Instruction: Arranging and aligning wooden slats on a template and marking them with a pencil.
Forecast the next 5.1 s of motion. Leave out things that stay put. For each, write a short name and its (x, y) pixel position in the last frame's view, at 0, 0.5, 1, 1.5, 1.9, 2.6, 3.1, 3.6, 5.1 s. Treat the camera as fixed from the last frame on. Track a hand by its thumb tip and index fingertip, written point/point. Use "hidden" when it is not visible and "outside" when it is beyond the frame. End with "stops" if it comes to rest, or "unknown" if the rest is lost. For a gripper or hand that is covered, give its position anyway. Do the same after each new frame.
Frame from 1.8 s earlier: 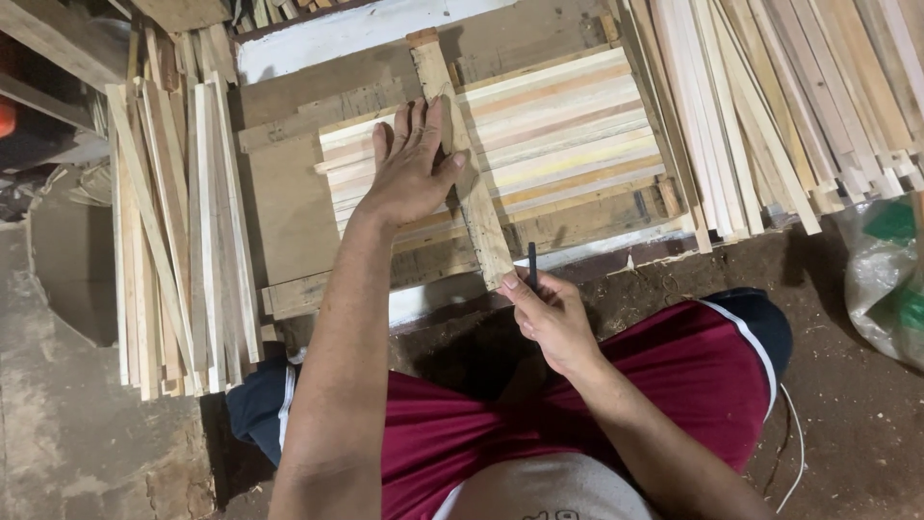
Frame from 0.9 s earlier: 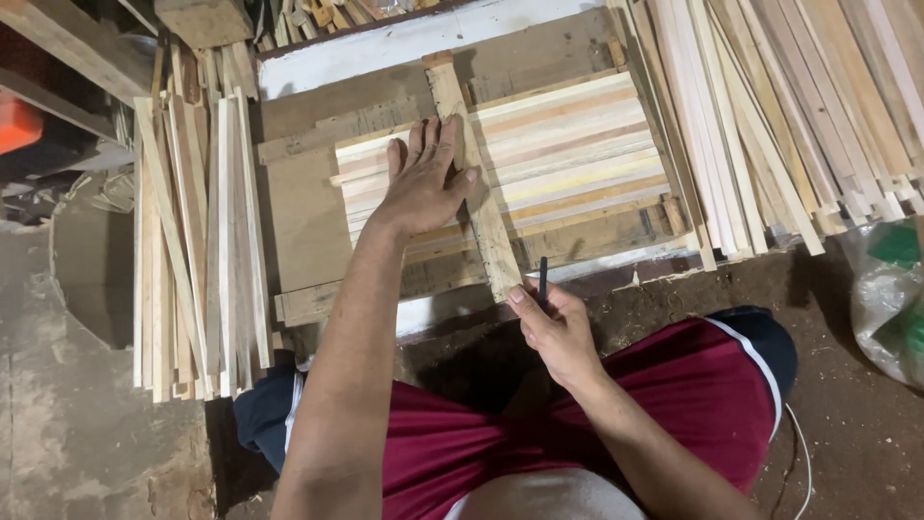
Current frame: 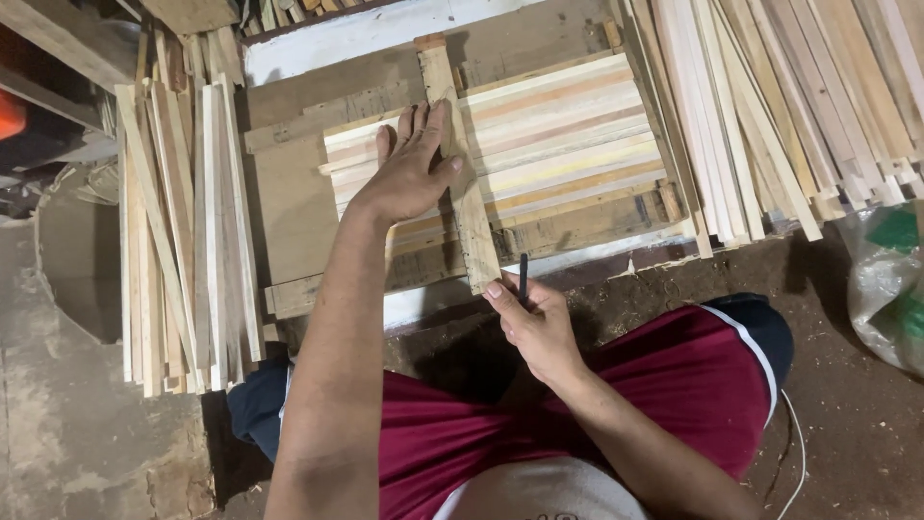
black pencil: (523, 279) (527, 276) (528, 276) (527, 275) (529, 277) (529, 276) (570, 282) (503, 102) (546, 248)
right hand: (490, 284)/(485, 277) (494, 282)/(487, 292) (495, 281)/(492, 280) (493, 282)/(492, 277) (493, 284)/(492, 279) (495, 282)/(495, 277) (584, 246)/(546, 254) (479, 90)/(478, 95) (510, 238)/(503, 231)

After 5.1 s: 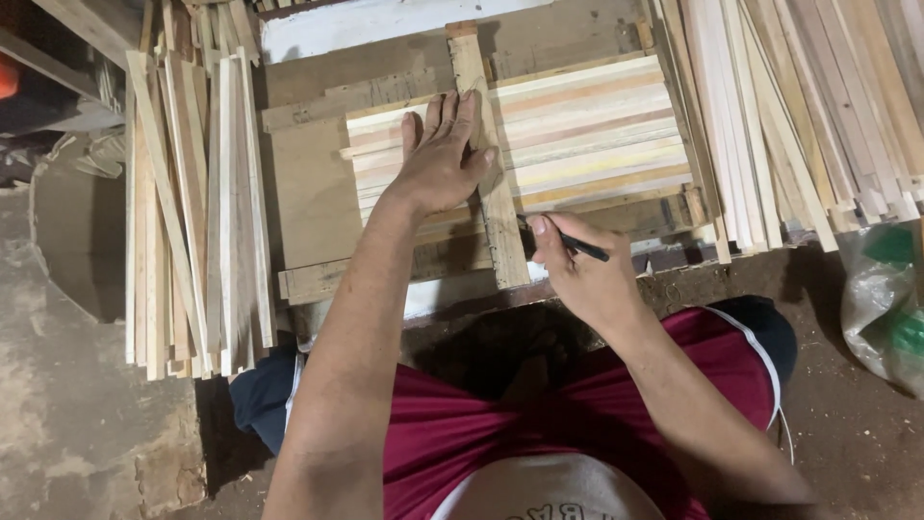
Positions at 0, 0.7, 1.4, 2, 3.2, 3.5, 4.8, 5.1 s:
flat wooden straightedge with brown tip: (489, 155) (484, 158) (490, 150) (479, 162) (643, 137) (631, 134) (628, 136) (625, 138)
black pencil: (572, 241) (525, 94) (568, 232) (528, 266) (704, 247) (771, 204) (694, 64) (687, 88)
left hand: (486, 151)/(468, 95) (484, 153)/(460, 95) (490, 162)/(465, 108) (480, 154)/(456, 98) (665, 130)/(621, 58) (650, 158)/(613, 56) (652, 166)/(610, 60) (646, 170)/(607, 63)
right hand: (537, 230)/(528, 222) (503, 81)/(492, 93) (550, 165)/(534, 196) (508, 287)/(524, 303) (664, 250)/(652, 264) (853, 172)/(745, 177) (667, 60)/(647, 83) (659, 83)/(645, 108)

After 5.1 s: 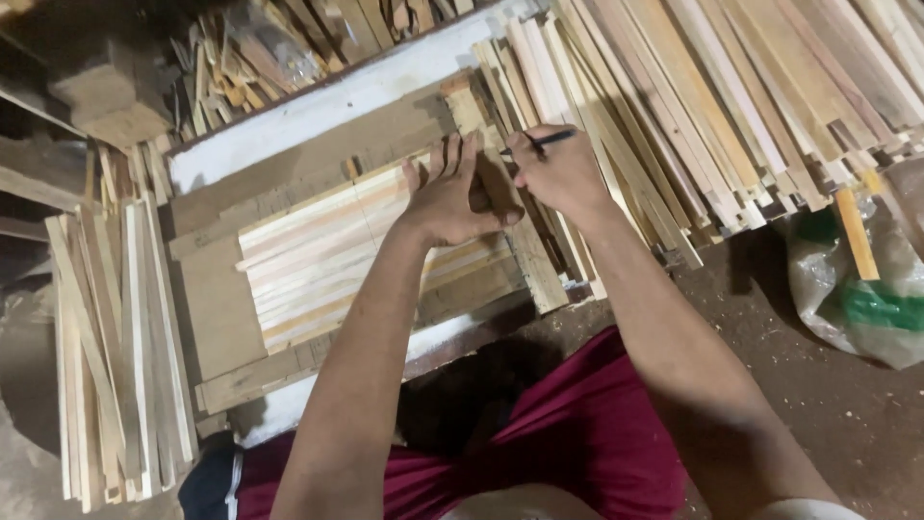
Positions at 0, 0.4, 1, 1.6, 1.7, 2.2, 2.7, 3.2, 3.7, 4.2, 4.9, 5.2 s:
flat wooden straightedge with brown tip: (504, 194) (507, 190) (502, 195) (507, 190) (507, 192) (509, 194) (498, 193) (580, 162) (560, 169) stops
black pencil: (540, 142) (589, 224) (538, 131) (542, 134) (556, 158) (595, 240) (527, 225) (597, 197) (604, 177) hidden hidden hidden
left hand: (523, 221)/(471, 131) (522, 216)/(472, 130) (524, 220)/(470, 131) (526, 217)/(472, 131) (526, 216)/(475, 132) (520, 218)/(472, 133) (498, 195)/(455, 140) (321, 268)/(310, 243) (230, 314)/(237, 314) (234, 346)/(239, 327) (217, 356)/(222, 338) (184, 354)/(198, 348)
right hand: (513, 142)/(510, 166) (554, 218)/(549, 245) (509, 123)/(502, 141) (521, 135)/(512, 159) (529, 156)/(523, 179) (563, 232)/(553, 251) (499, 235)/(526, 223) (569, 212)/(598, 187) (606, 186)/(590, 165) (411, 299)/(409, 267) (417, 291)/(416, 258) (418, 288)/(417, 255)

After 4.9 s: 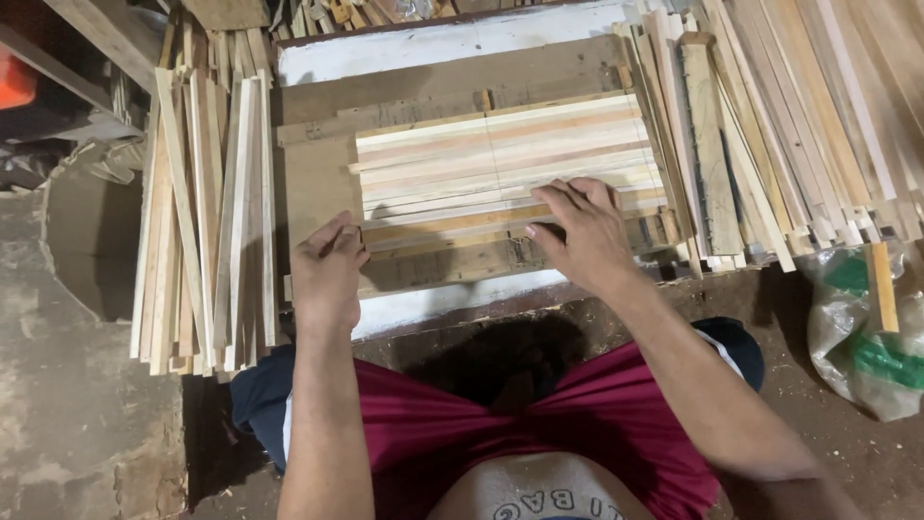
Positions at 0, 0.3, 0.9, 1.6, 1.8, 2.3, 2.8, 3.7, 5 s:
bunch of thin wooden slats: (507, 173) (507, 173) (474, 214) (444, 267) (449, 265) (450, 259) stops
left hand: (351, 231)/(345, 219) (330, 217)/(341, 216) (334, 235)/(328, 225) (430, 254)/(426, 227) (433, 250)/(434, 221) (432, 235)/(435, 227) (432, 232)/(435, 227) (430, 227)/(431, 226) (421, 228)/(436, 220)
right hand: (529, 227)/(534, 196) (529, 225)/(533, 194) (499, 219)/(498, 194) (523, 213)/(529, 187) (526, 212)/(531, 188) (508, 214)/(497, 194) (525, 195)/(527, 177) (518, 195)/(521, 166) (456, 257)/(444, 245)

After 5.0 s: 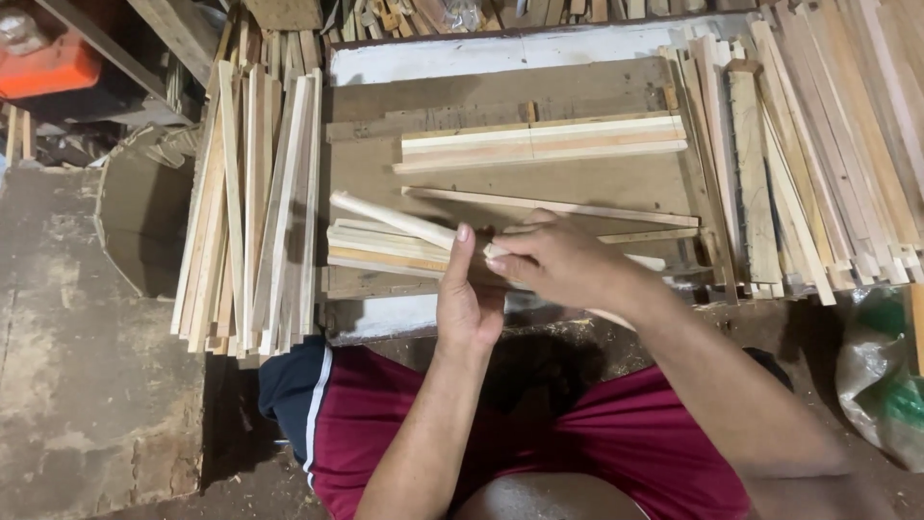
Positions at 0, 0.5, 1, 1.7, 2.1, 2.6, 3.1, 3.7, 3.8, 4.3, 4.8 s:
bunch of thin wooden slats: (488, 259) (487, 266) (487, 269) (481, 263) (487, 267) (490, 265) (483, 263) (363, 238) (327, 226) (206, 197) (170, 197)
left hand: (464, 232)/(476, 226) (462, 233)/(469, 234) (458, 241)/(460, 235) (450, 240)/(454, 230) (459, 244)/(457, 221) (457, 243)/(456, 223) (443, 239)/(449, 228) (325, 185)/(301, 195) (304, 160)/(266, 172) (222, 177)/(191, 176) (191, 181)/(165, 180)
right hand: (497, 264)/(485, 251) (567, 219)/(561, 206) (553, 172)/(545, 148) (546, 207)/(543, 195) (534, 207)/(525, 202) (561, 163)/(561, 144) (511, 296)/(506, 240) (378, 278)/(369, 222) (331, 267)/(348, 237) (210, 227)/(245, 236) (162, 230)/(191, 180)

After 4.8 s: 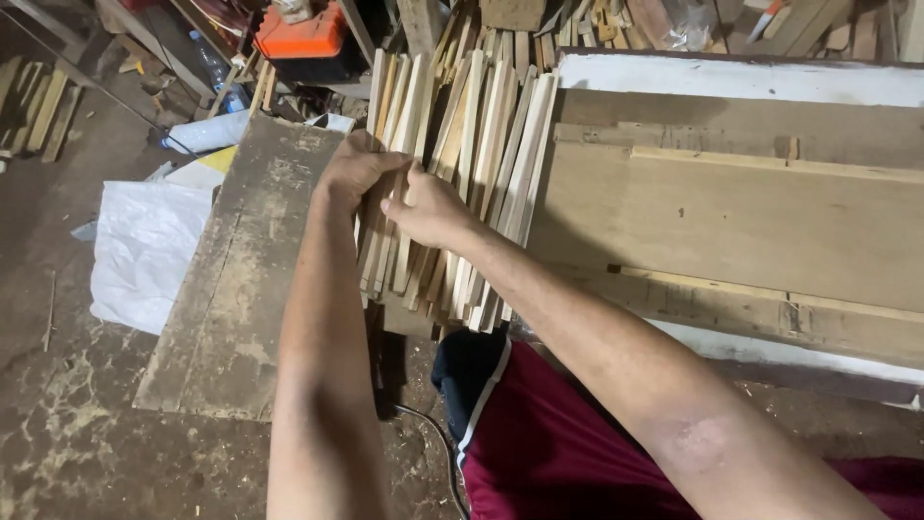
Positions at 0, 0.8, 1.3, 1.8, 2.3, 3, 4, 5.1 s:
flat wooden straightedge with brown tip: outside outside outside outside outside (892, 261) (556, 231) (616, 264)
bunch of thin wooden slats: (393, 173) (409, 173) (413, 191) stops
left hand: (407, 161)/(384, 155) (416, 162)/(383, 151) (650, 208)/(613, 150) outside outside (863, 266)/(821, 242) (559, 213)/(525, 211) outside
right hand: (391, 204)/(418, 162) (453, 202)/(439, 181) (708, 219)/(698, 199) outside outside (864, 350)/(898, 322) outside outside

